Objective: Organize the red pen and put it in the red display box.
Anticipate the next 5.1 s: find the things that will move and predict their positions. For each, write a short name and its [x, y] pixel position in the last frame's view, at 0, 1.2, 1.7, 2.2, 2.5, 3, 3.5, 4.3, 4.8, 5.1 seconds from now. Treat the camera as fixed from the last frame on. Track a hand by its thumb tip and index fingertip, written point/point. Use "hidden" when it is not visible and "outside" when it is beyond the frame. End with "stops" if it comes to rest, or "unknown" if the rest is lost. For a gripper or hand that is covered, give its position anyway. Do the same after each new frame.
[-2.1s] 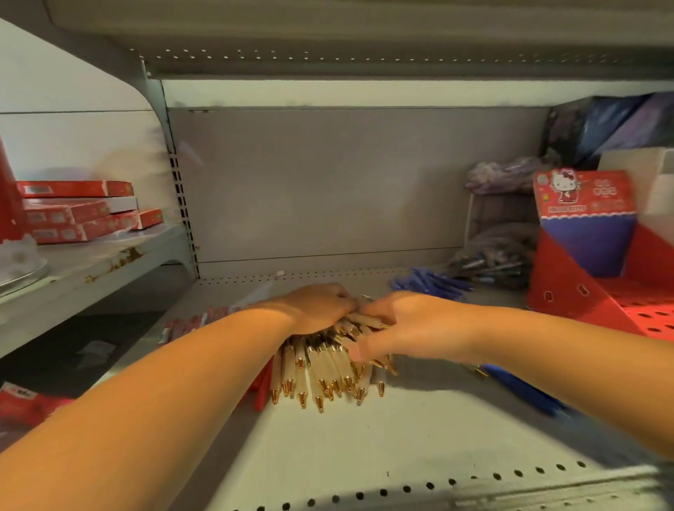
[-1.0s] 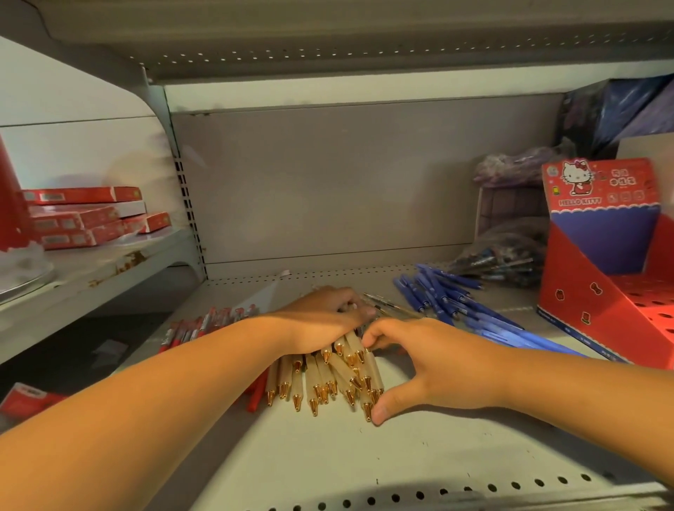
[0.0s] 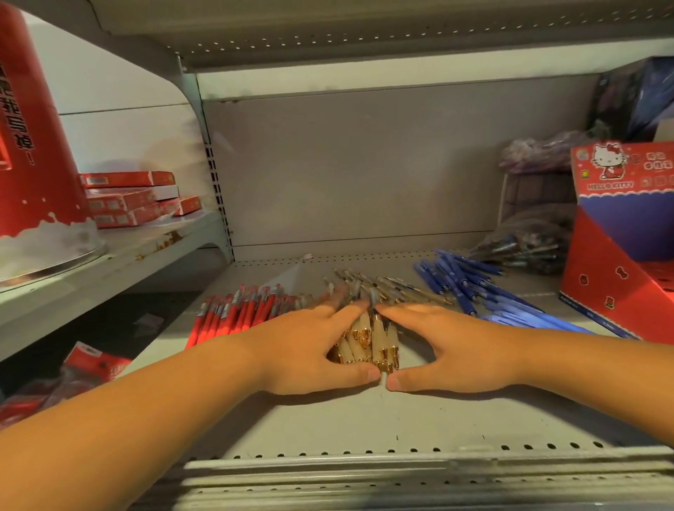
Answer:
bunch of cream pens with gold tips: [365, 340] [391, 342] [387, 341] [386, 344] [386, 344] [388, 343] [396, 340] [417, 347] [421, 347] [420, 342]
handful of cream pens with gold tips: [379, 289] [379, 289] [380, 286] [371, 286] [368, 280] [399, 229] [425, 314] [446, 325] hidden hidden
cream pen with gold tip: hidden [488, 345] [488, 345] [488, 345] [488, 345] [488, 345] [488, 345] [488, 345] [504, 371] [486, 376]
left hand: [379, 370]/[373, 297] [428, 372]/[409, 336] [417, 369]/[407, 336] [412, 370]/[404, 332] [412, 370]/[406, 332] [414, 371]/[408, 330] [437, 374]/[403, 329] [457, 387]/[428, 306] [456, 371]/[422, 326] [454, 372]/[421, 316]
right hand: [384, 381]/[363, 312] [412, 275]/[411, 279] [328, 281]/[354, 276] [334, 281]/[352, 283] [345, 276]/[355, 275] [386, 209]/[404, 193] [405, 294]/[411, 309] [427, 303]/[415, 304] [440, 352]/[434, 308] [435, 338]/[437, 328]

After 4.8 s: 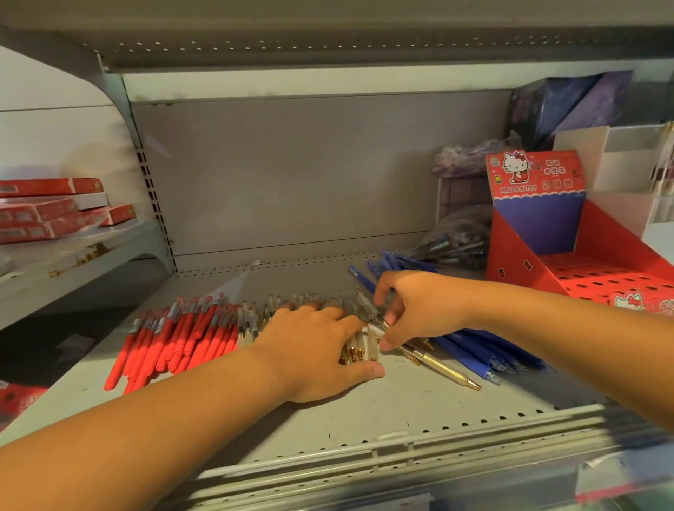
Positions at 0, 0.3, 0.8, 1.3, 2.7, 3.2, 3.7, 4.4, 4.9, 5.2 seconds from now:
bunch of cream pens with gold tips: [358, 346] [357, 342] [355, 345] [356, 342] [355, 333] [357, 337] [343, 338] [351, 344] [357, 344] [360, 340]
cream pen with gold tip: [432, 361] [418, 368] [366, 331] hidden hidden hidden hidden hidden hidden hidden
left hand: [387, 366]/[361, 326] [386, 367]/[359, 316] [394, 382]/[369, 293] [388, 355]/[384, 326] [382, 347]/[373, 325] [386, 355]/[378, 330] [374, 350]/[368, 331] [380, 363]/[371, 315] [381, 360]/[373, 316] [393, 363]/[370, 330]
right hand: [376, 349]/[372, 308] [372, 337]/[375, 327] [364, 316]/[361, 314] [371, 314]/[356, 306] [365, 312]/[361, 299] [361, 300]/[356, 305] [353, 296]/[349, 302] [371, 309]/[363, 301] [371, 325]/[363, 312] [420, 314]/[441, 312]

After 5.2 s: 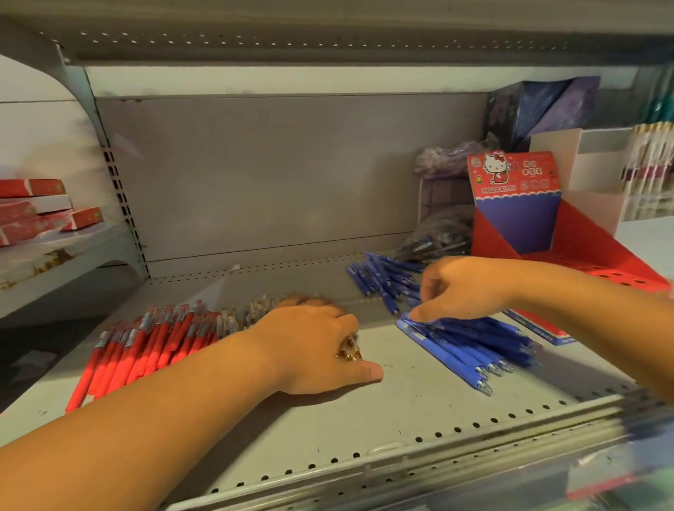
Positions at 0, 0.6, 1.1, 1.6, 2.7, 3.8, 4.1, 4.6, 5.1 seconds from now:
bunch of cream pens with gold tips: [348, 346] [349, 344] [340, 349] [267, 313] [260, 320] stops
bunch of blue pens: [463, 342] [448, 339] [429, 322] [396, 334] [385, 334] [377, 323] [388, 335] [389, 333] [380, 335]
left hand: [382, 368]/[357, 335] [393, 364]/[368, 346] [374, 369]/[370, 340] [390, 366]/[358, 341] [413, 359]/[372, 333] [413, 362]/[371, 307] [419, 369]/[389, 306] [414, 357]/[394, 330] [407, 352]/[391, 341]
right hand: [407, 317]/[427, 313] [433, 361]/[468, 339] [439, 331]/[421, 317] [354, 317]/[364, 319] [430, 342]/[458, 328] [361, 298]/[361, 308] [367, 312]/[370, 317] [442, 326]/[465, 311] [442, 336]/[470, 330]

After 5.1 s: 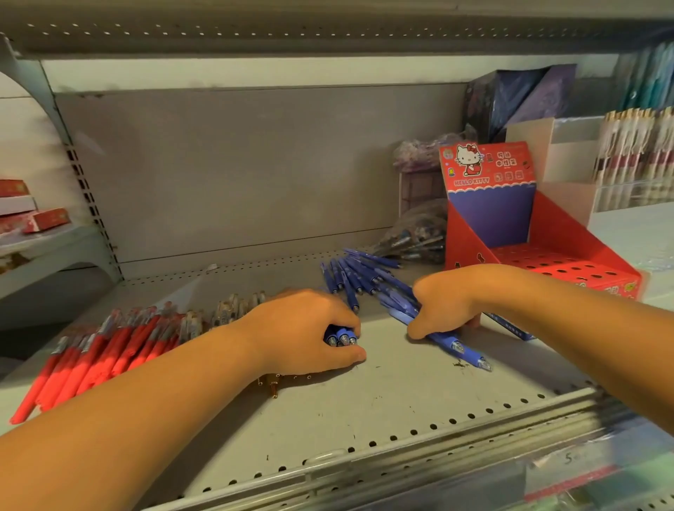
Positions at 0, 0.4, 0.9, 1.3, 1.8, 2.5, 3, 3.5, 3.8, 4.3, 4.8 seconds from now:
bunch of blue pens: [340, 335] [344, 330] [363, 336] [361, 334] [362, 337] [360, 332] [361, 333] [365, 333] [372, 327] [375, 323] [349, 332]
handful of blue pens: [358, 274] [358, 274] [358, 274] [358, 274] [367, 273] [372, 277] [386, 269] [412, 311] [405, 331] [430, 348] [451, 346]
left hand: [371, 351]/[359, 340] [380, 360]/[362, 314] [392, 360]/[365, 310] [391, 358]/[383, 311] [389, 358]/[382, 322] [387, 348]/[377, 327] [387, 350]/[379, 328] [397, 353]/[381, 321] [406, 370]/[376, 320] [399, 362]/[404, 302] [384, 300]/[389, 309]
right hand: [412, 333]/[440, 327] [363, 322]/[384, 329] [353, 317]/[368, 325] [391, 305]/[383, 320] [366, 260]/[382, 260] [346, 284]/[359, 290] [356, 253]/[360, 258] [383, 300]/[383, 305] [383, 300]/[389, 310] [403, 354]/[402, 329] [436, 350]/[432, 335]

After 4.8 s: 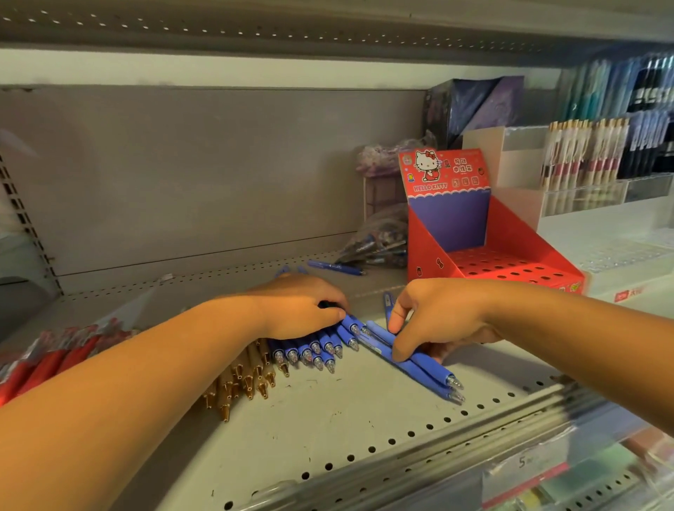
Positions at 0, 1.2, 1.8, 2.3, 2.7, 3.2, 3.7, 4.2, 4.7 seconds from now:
bunch of blue pens: [311, 342] [337, 330] [346, 329] [316, 332] stops
handful of blue pens: [405, 358] [350, 324] hidden hidden hidden hidden hidden hidden hidden
few blue pens: [286, 280] [286, 280] [286, 280] [291, 284] [290, 289] [298, 287] [288, 250] [283, 228] [269, 295]
pair of blue pens: [335, 268] [335, 268] [335, 268] [333, 270] [329, 265] [322, 264] [323, 230] [312, 236] [296, 304]
left hand: [345, 308]/[352, 317] [378, 344]/[346, 329] [377, 350]/[351, 324] [295, 266]/[273, 269] [312, 281]/[281, 278] [313, 281]/[300, 284] [290, 239]/[290, 248] [295, 214]/[304, 233] [281, 281]/[284, 299]
right hand: [397, 358]/[393, 343] [369, 311]/[384, 312] [363, 310]/[355, 317] [351, 263]/[354, 271] [342, 278]/[348, 275] [334, 274]/[338, 271] [320, 244]/[336, 256] [313, 238]/[319, 254] [275, 309]/[306, 320]

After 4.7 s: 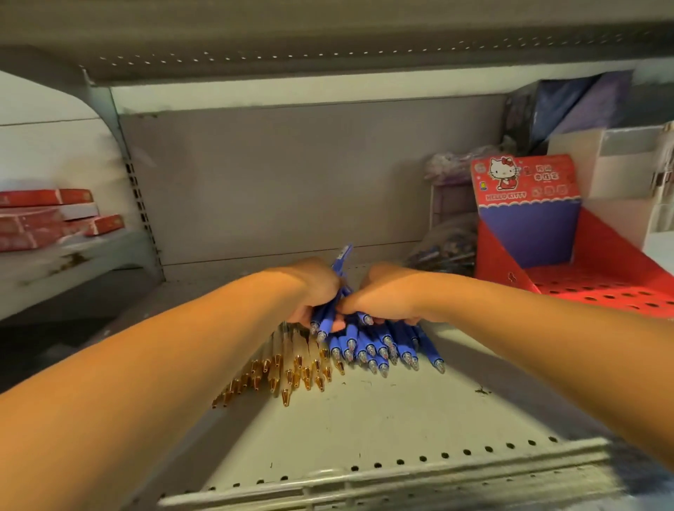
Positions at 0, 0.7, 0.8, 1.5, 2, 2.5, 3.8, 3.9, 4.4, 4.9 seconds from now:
bunch of blue pens: [377, 342] [377, 342] [377, 342] [375, 333] [380, 334] [386, 337] [361, 330] stops
few blue pens: [331, 295] [364, 259] [358, 268] [356, 320] hidden hidden hidden hidden hidden hidden
pair of blue pens: [356, 306] [376, 276] [378, 268] hidden hidden hidden hidden hidden hidden hidden
bunch of red pens: [133, 354] [133, 354] [133, 354] [133, 354] [133, 354] [133, 354] [133, 354] [133, 354] [140, 368] [156, 364]
left hand: [343, 283]/[345, 300] [369, 241]/[380, 256] [359, 250]/[373, 265] [369, 301]/[361, 310] [375, 287]/[343, 277] [384, 302]/[375, 299] [154, 303]/[140, 313] [128, 316]/[107, 317] [135, 332]/[122, 336] [155, 334]/[147, 352]
right hand: [335, 308]/[364, 322] [372, 251]/[367, 257] [381, 251]/[377, 255] [386, 295]/[393, 305] [400, 301]/[410, 320] [398, 311]/[401, 324] [289, 298]/[287, 295] [251, 305]/[254, 302] [150, 322]/[159, 333] [176, 323]/[182, 329]

